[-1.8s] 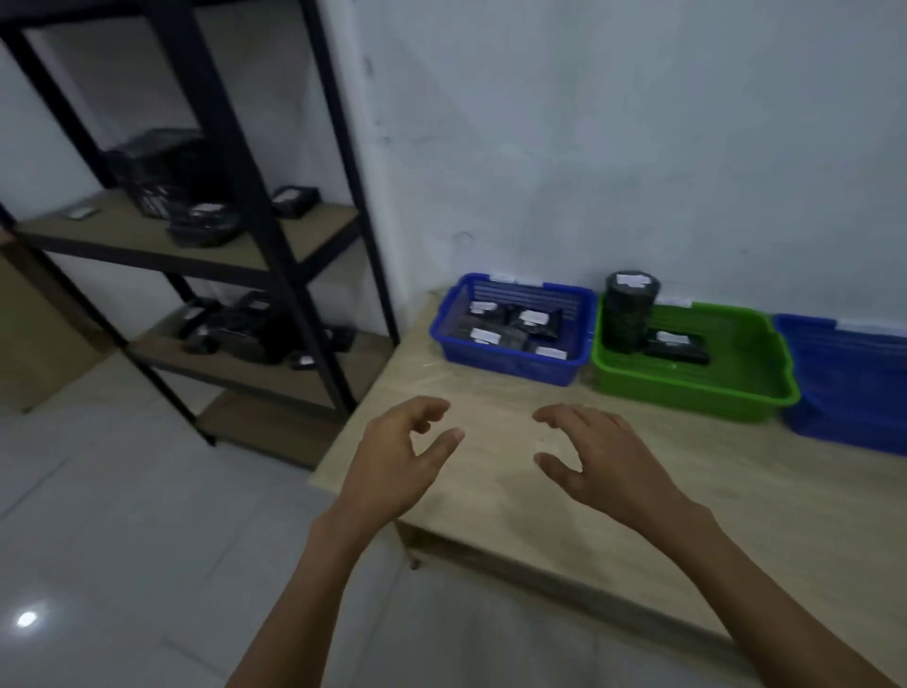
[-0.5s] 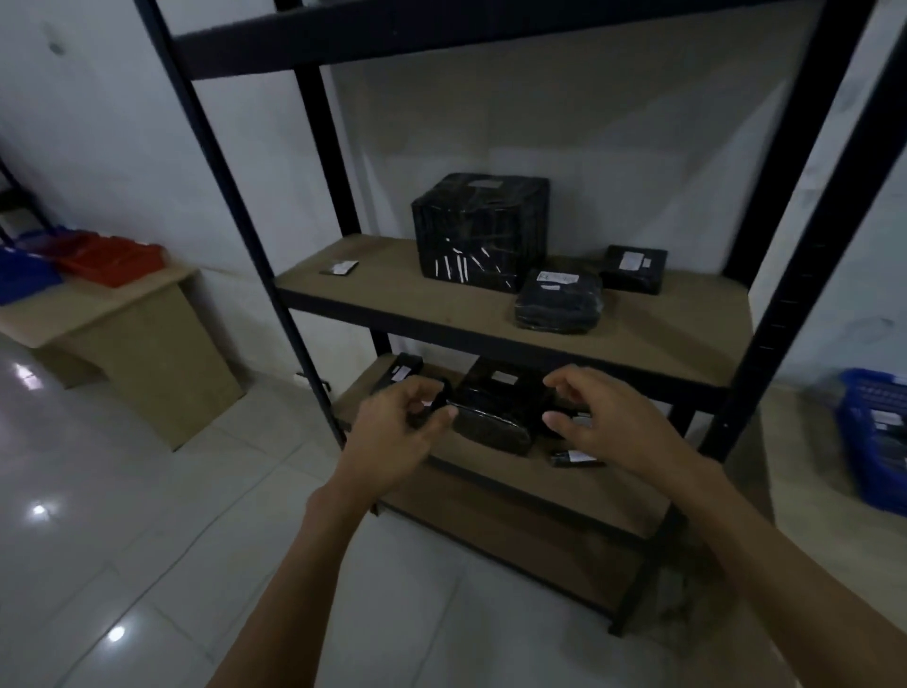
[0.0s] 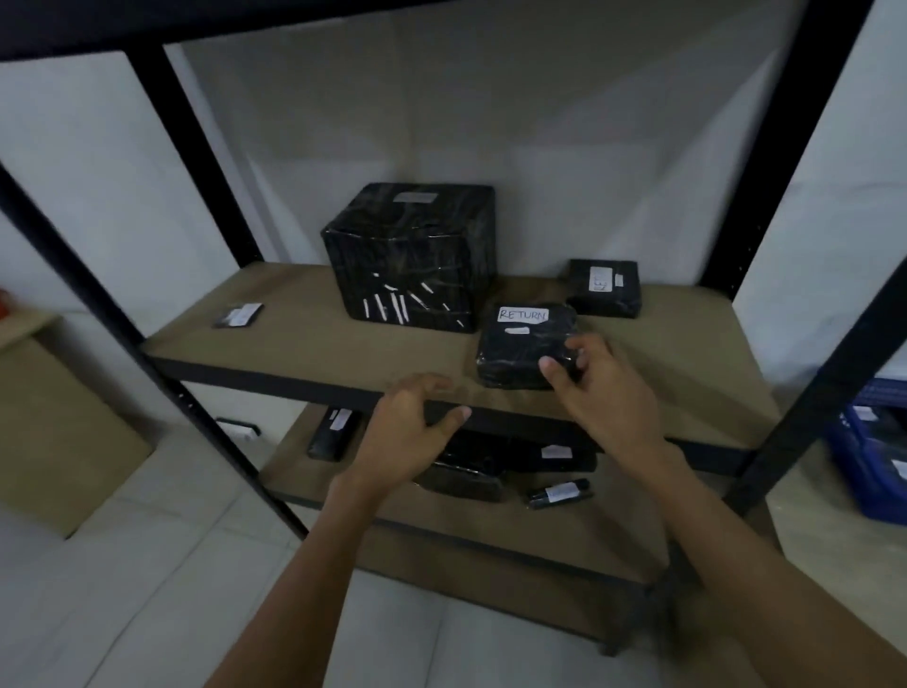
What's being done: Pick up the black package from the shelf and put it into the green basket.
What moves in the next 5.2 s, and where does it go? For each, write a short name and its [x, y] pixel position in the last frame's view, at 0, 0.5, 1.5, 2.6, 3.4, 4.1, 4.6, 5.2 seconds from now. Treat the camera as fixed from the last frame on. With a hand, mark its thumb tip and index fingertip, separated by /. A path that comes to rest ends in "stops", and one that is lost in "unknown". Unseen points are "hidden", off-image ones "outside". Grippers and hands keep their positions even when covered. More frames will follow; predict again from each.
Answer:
thick black plastic-wrapped package: [524, 343] [524, 343] [535, 345] hidden hidden outside outside outside
left hand: [468, 407]/[455, 384] [486, 403]/[455, 350] [484, 406]/[455, 366] outside unknown
right hand: [546, 358]/[568, 343] [527, 333]/[550, 346] [538, 367]/[583, 341] unknown

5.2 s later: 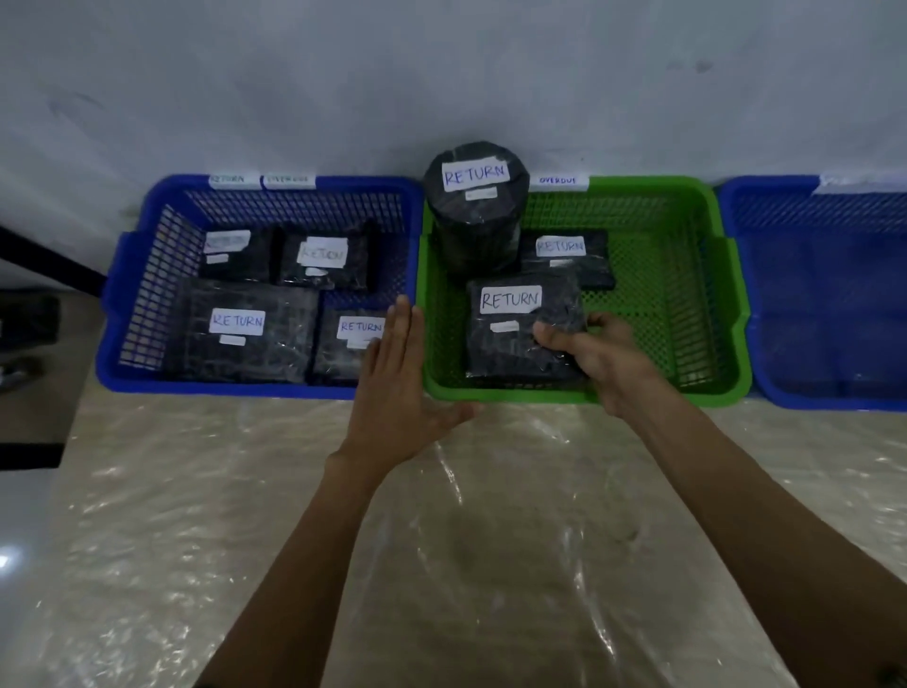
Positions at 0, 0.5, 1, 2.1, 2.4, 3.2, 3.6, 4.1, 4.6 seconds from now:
thick black plastic-wrapped package: [522, 326] [493, 335] [494, 335] [491, 322] stops
left hand: [484, 402]/[413, 309] [481, 400]/[414, 310] [481, 399]/[413, 308] outside unknown
right hand: [529, 329]/[552, 325] [497, 343]/[519, 333] [500, 341]/[522, 341] outside outside outside outside outside outside

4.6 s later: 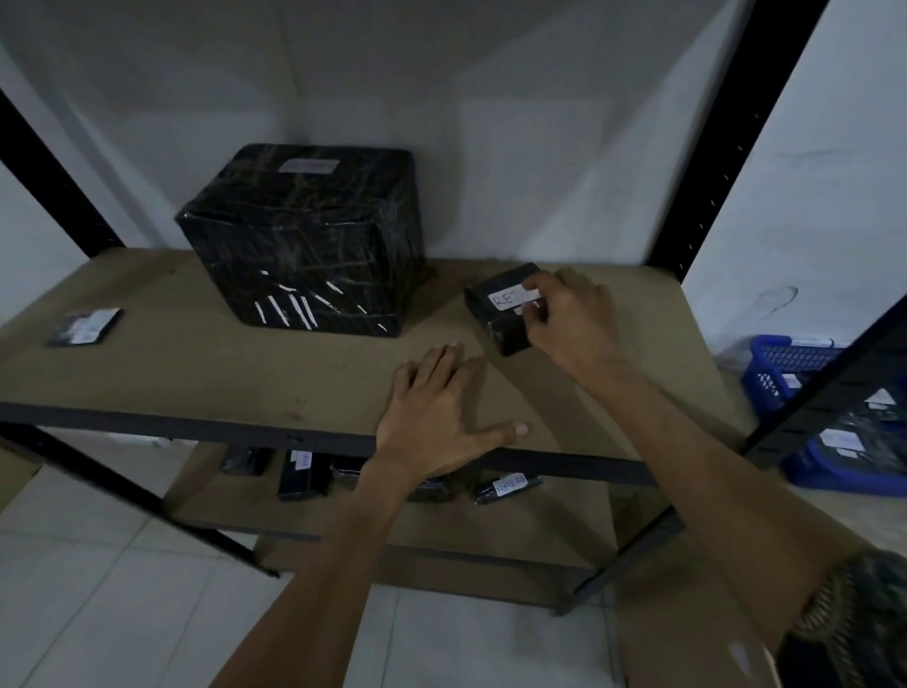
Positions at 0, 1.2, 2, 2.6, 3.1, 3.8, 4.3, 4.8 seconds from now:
square black package: [510, 305] [538, 342] [658, 586] hidden hidden outside outside outside
left hand: [520, 424]/[478, 351] [523, 429]/[460, 352] outside/[533, 610] outside outside outside outside outside
right hand: [532, 301]/[531, 274] [547, 370]/[587, 334] [698, 657]/[736, 581] unknown

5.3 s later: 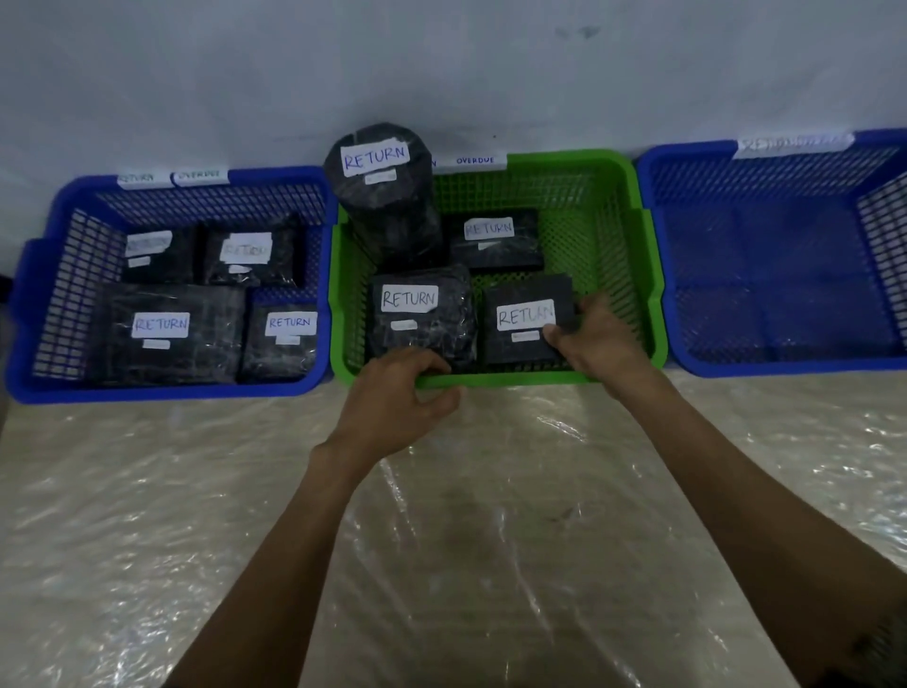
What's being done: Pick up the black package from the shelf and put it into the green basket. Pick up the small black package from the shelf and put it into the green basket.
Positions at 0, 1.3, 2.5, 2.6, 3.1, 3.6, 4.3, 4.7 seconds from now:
left hand: [462, 389]/[448, 373] [391, 448]/[382, 410] outside outside outside outside outside outside
right hand: [543, 325]/[574, 310] [470, 426]/[487, 375] outside outside outside outside outside outside

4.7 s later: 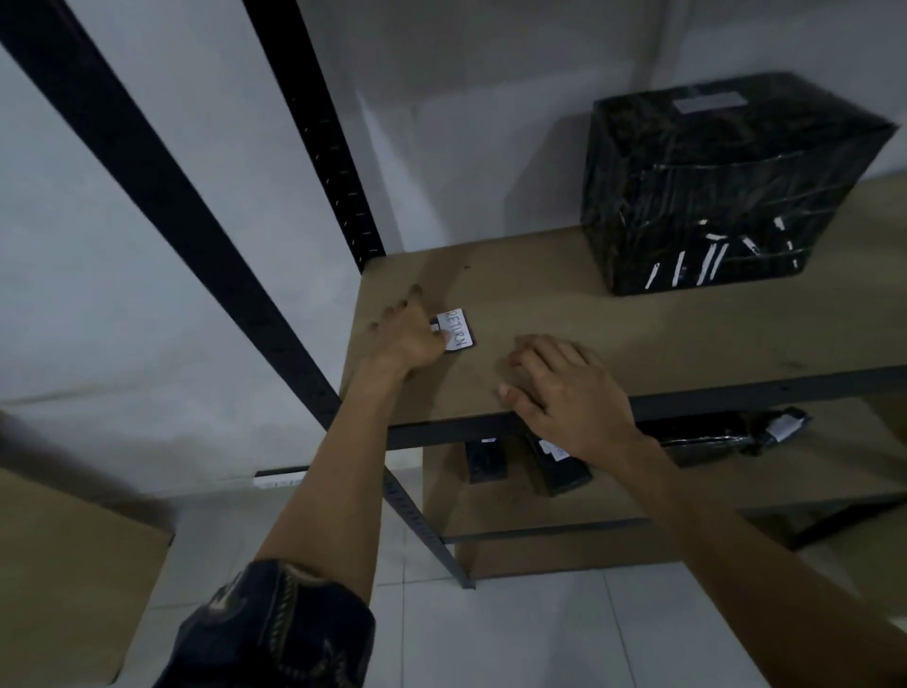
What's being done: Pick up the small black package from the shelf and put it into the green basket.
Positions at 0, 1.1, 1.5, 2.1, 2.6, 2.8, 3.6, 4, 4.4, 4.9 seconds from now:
small flat black packet: [449, 331] [435, 350] [439, 352] [557, 464] outside outside hidden outside outside outside
left hand: [447, 332]/[419, 289] [421, 368]/[418, 352] [424, 373]/[416, 355] [558, 504]/[537, 480] outside outside unknown
right hand: [506, 383]/[519, 366] [506, 383]/[519, 363] [508, 384]/[520, 365] [674, 560]/[652, 494] outside outside unknown

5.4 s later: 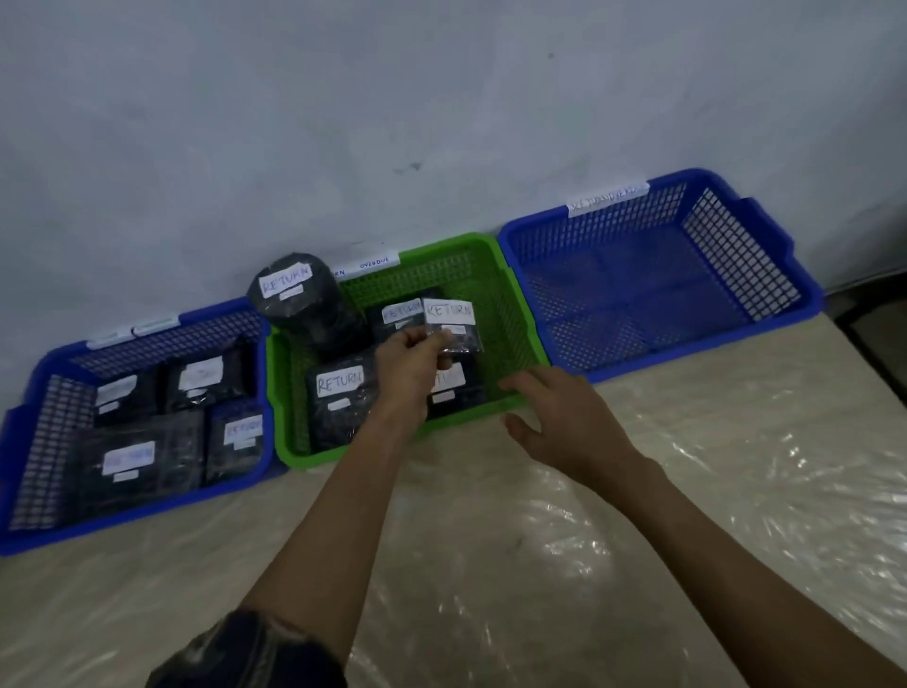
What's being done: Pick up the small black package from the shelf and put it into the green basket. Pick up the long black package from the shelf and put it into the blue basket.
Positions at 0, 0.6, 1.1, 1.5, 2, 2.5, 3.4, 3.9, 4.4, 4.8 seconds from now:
small flat black packet: [451, 325] [472, 299] [470, 301] [471, 300] [466, 308] [466, 308] hidden hidden hidden hidden
left hand: [448, 334]/[444, 333] [470, 301]/[468, 317] [483, 317]/[462, 311] [478, 315]/[462, 305] [457, 358]/[451, 350] outside unknown
right hand: [508, 418]/[507, 388] [513, 398]/[510, 374] [513, 392]/[511, 379] [513, 391]/[512, 384] [501, 441]/[496, 414] outside unknown

